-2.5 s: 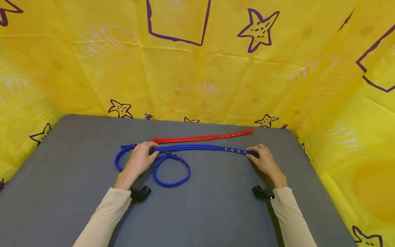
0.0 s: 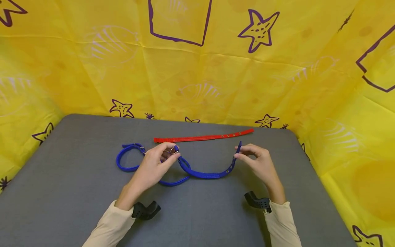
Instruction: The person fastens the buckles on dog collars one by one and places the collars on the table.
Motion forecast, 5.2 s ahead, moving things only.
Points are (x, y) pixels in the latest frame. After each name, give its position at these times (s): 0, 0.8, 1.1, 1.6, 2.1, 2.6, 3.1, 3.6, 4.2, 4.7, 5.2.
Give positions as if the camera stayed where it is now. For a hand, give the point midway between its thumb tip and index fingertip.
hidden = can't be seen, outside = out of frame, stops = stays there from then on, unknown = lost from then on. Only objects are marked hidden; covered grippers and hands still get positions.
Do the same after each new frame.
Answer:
blue dog collar: (207, 176) (206, 182) (205, 181) (202, 185) stops
left hand: (177, 154) (179, 156) (179, 154) (183, 157) (183, 159) (185, 152) (188, 157) (192, 165) (195, 171) (191, 169) (188, 166)
right hand: (234, 155) (226, 158) (221, 160) (214, 163) (212, 163) (209, 165) (206, 167) (203, 170) (199, 173) (202, 170) (203, 168)

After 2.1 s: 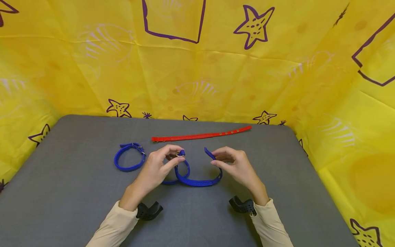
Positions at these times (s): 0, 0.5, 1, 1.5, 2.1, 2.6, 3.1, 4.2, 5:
left hand: (180, 157) (183, 150) (185, 155) (190, 163) (193, 169) (189, 167) (186, 164) (192, 168) (191, 166)
right hand: (210, 161) (207, 163) (204, 164) (201, 168) (197, 171) (200, 168) (201, 166) (198, 171) (197, 170)

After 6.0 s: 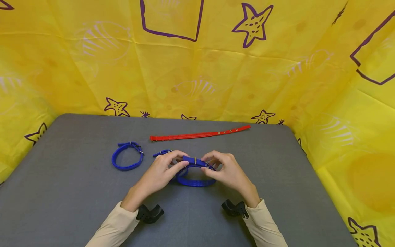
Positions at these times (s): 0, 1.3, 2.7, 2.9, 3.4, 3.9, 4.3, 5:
left hand: (186, 162) (190, 168) (188, 168) (184, 167) (181, 170) (183, 171) stops
right hand: (200, 167) (194, 169) (195, 171) (196, 170) (194, 172) stops

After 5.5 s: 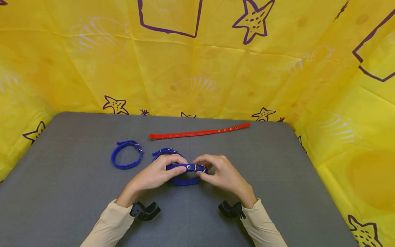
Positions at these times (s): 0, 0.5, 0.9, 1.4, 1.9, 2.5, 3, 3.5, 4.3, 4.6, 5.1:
left hand: (185, 170) (185, 168) (185, 168) (186, 167) (188, 168) (188, 170) (191, 168) (191, 167) (188, 164) (187, 161) (182, 154)
right hand: (192, 170) (193, 170) (194, 169) (196, 167) (197, 167) (195, 166) (194, 164) (200, 166) (196, 167) (193, 169) (200, 158)

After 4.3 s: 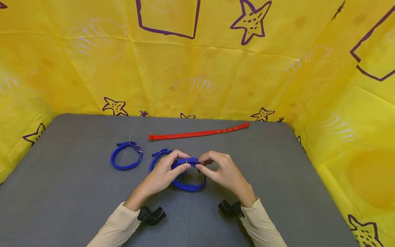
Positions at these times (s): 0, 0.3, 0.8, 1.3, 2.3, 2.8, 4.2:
blue dog collar: (189, 187) (189, 186) (191, 179) (196, 181) (207, 175) stops
left hand: (187, 165) (186, 161) (181, 155) (182, 160) (180, 158) (170, 151) (151, 137)
right hand: (195, 168) (192, 169) (199, 159) (204, 162) (218, 156) (219, 157) (238, 135)

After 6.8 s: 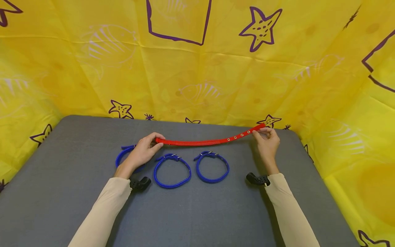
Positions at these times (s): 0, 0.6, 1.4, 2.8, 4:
red dog collar: (206, 143) (209, 147) (208, 160) (206, 184) (207, 191)
left hand: (161, 142) (160, 143) (159, 149) (170, 153) (178, 157)
right hand: (256, 131) (258, 132) (254, 145) (238, 159) (220, 167)

